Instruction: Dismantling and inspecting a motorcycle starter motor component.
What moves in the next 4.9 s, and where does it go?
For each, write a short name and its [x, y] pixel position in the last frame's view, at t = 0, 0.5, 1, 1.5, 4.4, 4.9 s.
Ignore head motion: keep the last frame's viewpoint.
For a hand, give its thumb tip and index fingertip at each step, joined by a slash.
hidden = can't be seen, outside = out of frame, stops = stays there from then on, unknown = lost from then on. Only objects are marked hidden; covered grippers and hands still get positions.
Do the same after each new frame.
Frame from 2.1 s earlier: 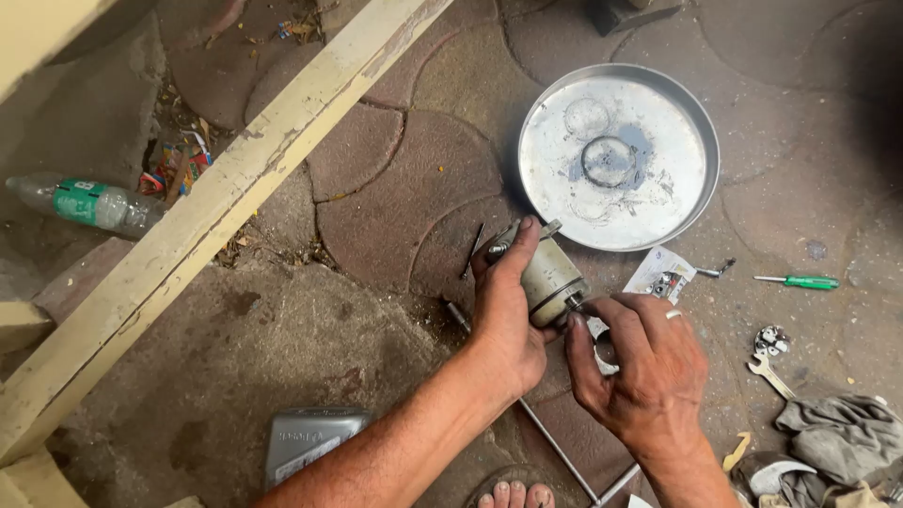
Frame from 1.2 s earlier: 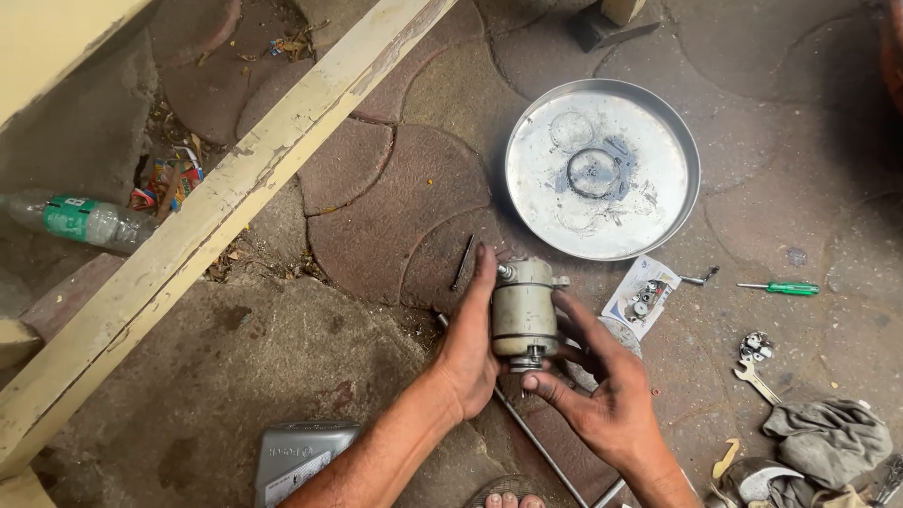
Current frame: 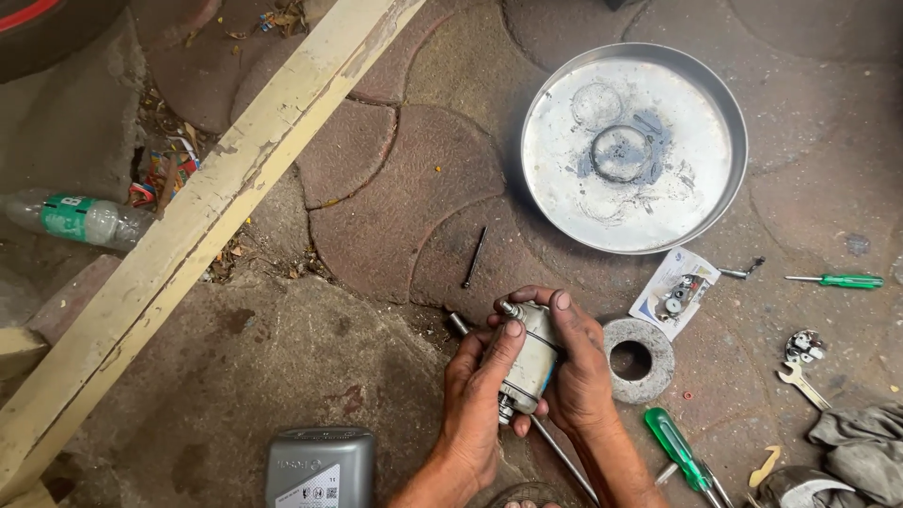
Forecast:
cylindrical starter motor: [525, 360] [523, 363] [521, 363] [524, 381] [592, 424] [587, 403]
left hand: [510, 324]/[523, 337] [514, 329]/[519, 346] [508, 328]/[510, 347] [519, 342]/[521, 354] unknown
right hand: [566, 298]/[518, 300] [550, 300]/[517, 305] [543, 297]/[514, 304] [537, 326]/[518, 317] [612, 372]/[571, 370] [604, 361]/[571, 366]

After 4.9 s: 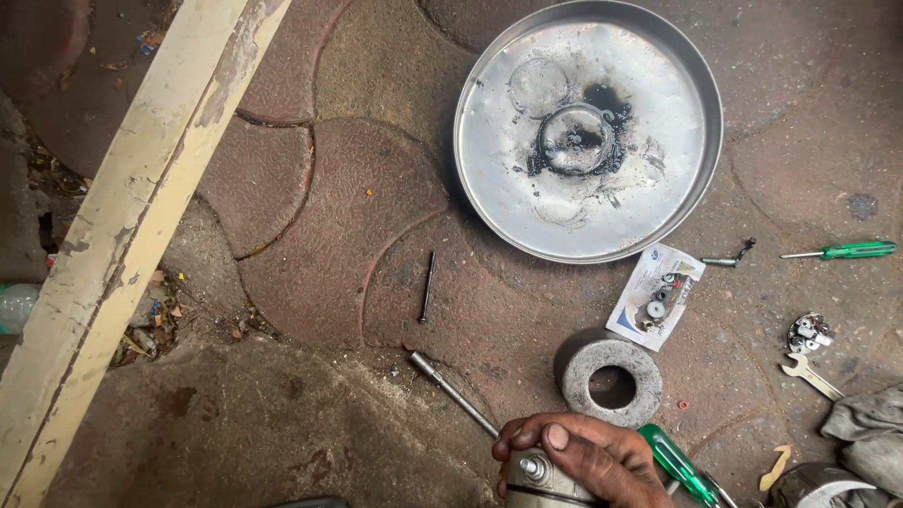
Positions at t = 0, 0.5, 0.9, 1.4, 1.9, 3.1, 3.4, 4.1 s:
cylindrical starter motor: [545, 492] [562, 498] outside [465, 489] [445, 499] [442, 470] [431, 468] [460, 445]
right hand: [561, 436]/[526, 440] [564, 420]/[530, 416] [485, 475]/[461, 437] outside outside outside/[512, 502] outside outside/[510, 441]

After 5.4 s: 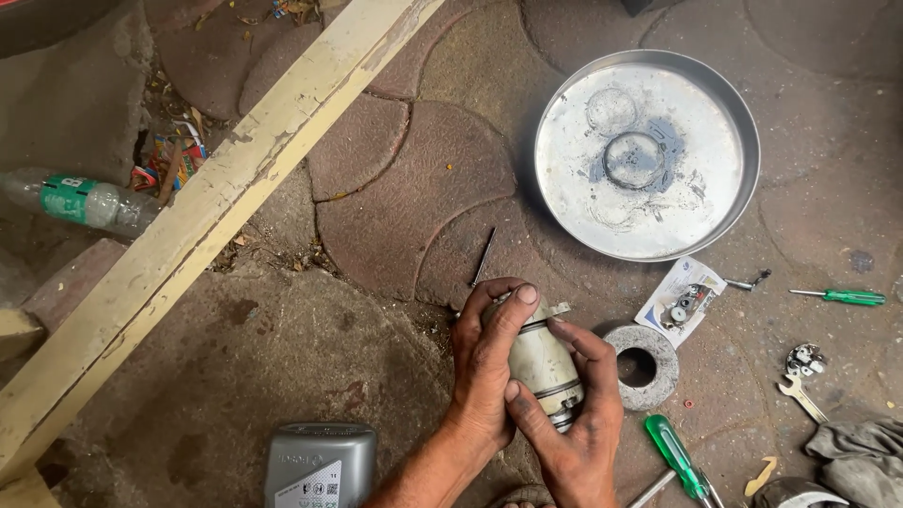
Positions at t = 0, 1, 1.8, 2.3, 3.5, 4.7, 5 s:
left hand: [526, 299]/[524, 296] [502, 284]/[511, 306] [503, 302]/[518, 325] [504, 296]/[528, 314] [499, 300]/[518, 317] [469, 281]/[473, 315] [498, 270]/[515, 308]
right hand: [510, 388]/[560, 329] [513, 374]/[545, 330] [518, 382]/[546, 343] [504, 381]/[550, 325] [522, 388]/[555, 344] [522, 383]/[539, 337] [518, 373]/[538, 338]

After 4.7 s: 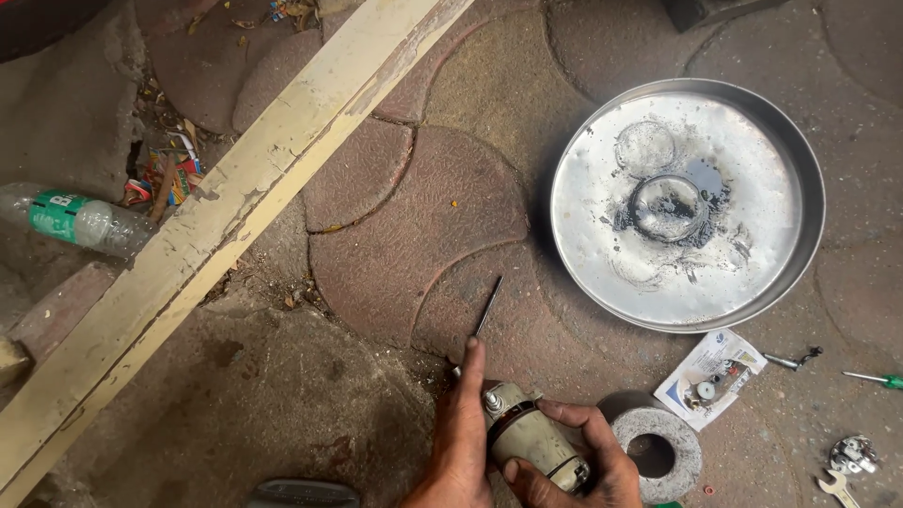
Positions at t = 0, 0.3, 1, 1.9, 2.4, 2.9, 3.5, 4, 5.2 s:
cylindrical starter motor: [533, 440] [534, 439] [544, 446] [534, 437] [530, 443] [529, 456] [534, 456] [534, 462] [540, 459]
left hand: [468, 344]/[474, 367] [496, 349]/[517, 374] [510, 355]/[514, 383] [486, 342]/[517, 391] [497, 350]/[506, 395] [503, 355]/[518, 396] [505, 366]/[518, 403] [512, 373]/[528, 407] [505, 376]/[527, 407]
right hand: [517, 466]/[542, 409] [513, 455]/[541, 409] [536, 462]/[549, 411] [508, 461]/[536, 404] [560, 484]/[577, 451] [579, 492]/[584, 482] [588, 489]/[592, 476] [578, 490]/[564, 436] [590, 480]/[591, 491]

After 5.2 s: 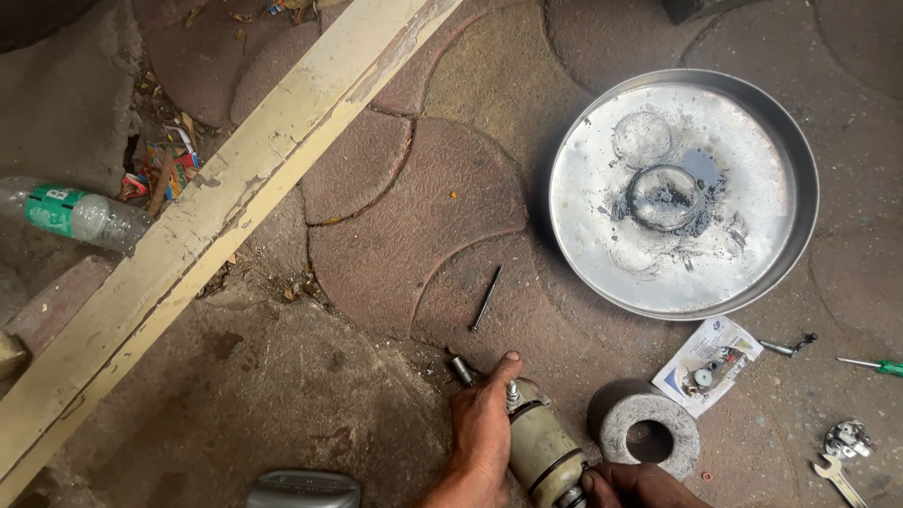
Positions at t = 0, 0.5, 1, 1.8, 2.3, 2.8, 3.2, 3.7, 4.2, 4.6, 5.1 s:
cylindrical starter motor: [540, 449] [536, 444] [542, 445] [538, 441] [543, 445] [543, 445] [542, 437] [538, 447] [546, 461] [568, 484] [573, 493]
left hand: [507, 364]/[527, 396] [507, 373]/[531, 397] [518, 365]/[542, 389] [505, 366]/[519, 383] [507, 373]/[523, 389] [507, 373]/[524, 383] [506, 371]/[523, 380] [505, 378]/[522, 388] [502, 382]/[530, 397] [524, 398]/[551, 413] [530, 406]/[560, 419]
right hand: [588, 471]/[589, 482] [587, 480]/[584, 494] [587, 483]/[600, 474] [597, 464]/[601, 471] [600, 468]/[608, 470] [593, 467]/[604, 473] [595, 474]/[602, 466] [595, 482]/[588, 472] outside/[600, 432] outside/[621, 453] outside/[631, 465]

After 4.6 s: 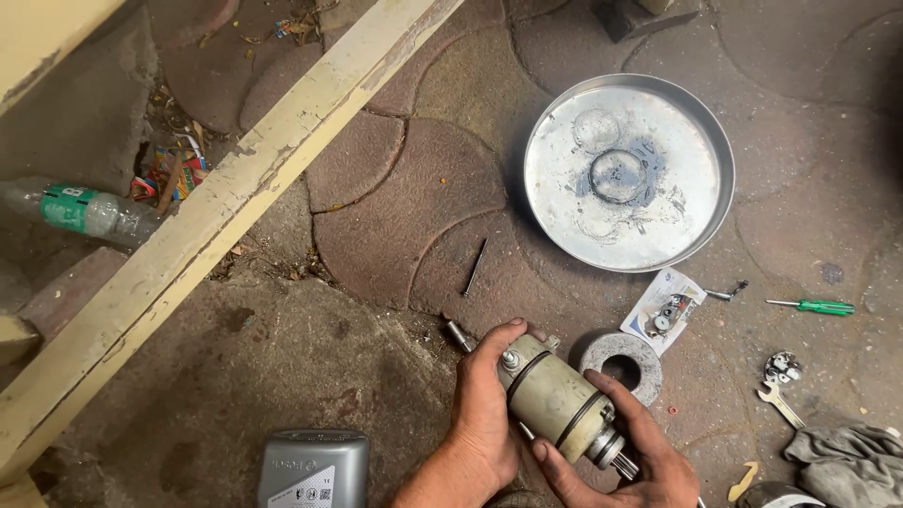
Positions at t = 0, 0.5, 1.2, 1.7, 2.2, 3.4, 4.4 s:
cylindrical starter motor: [555, 401] [559, 405] [550, 403] [516, 378] [507, 369] [391, 289] [418, 278]
steel T-handle socket wrench: [528, 433] [528, 433] [528, 433] [528, 433] [528, 433] [524, 423] [644, 406]
left hand: [514, 326]/[536, 342] [520, 328]/[544, 344] [515, 329]/[539, 344] [487, 315]/[506, 323] [478, 308]/[496, 314] [347, 249]/[377, 246] [408, 245]/[387, 241]
right hand: [544, 448]/[595, 376] [547, 453]/[604, 383] [535, 455]/[591, 373] [573, 415]/[582, 401] [556, 403]/[565, 395] [593, 497]/[595, 485] [735, 495]/[715, 436]

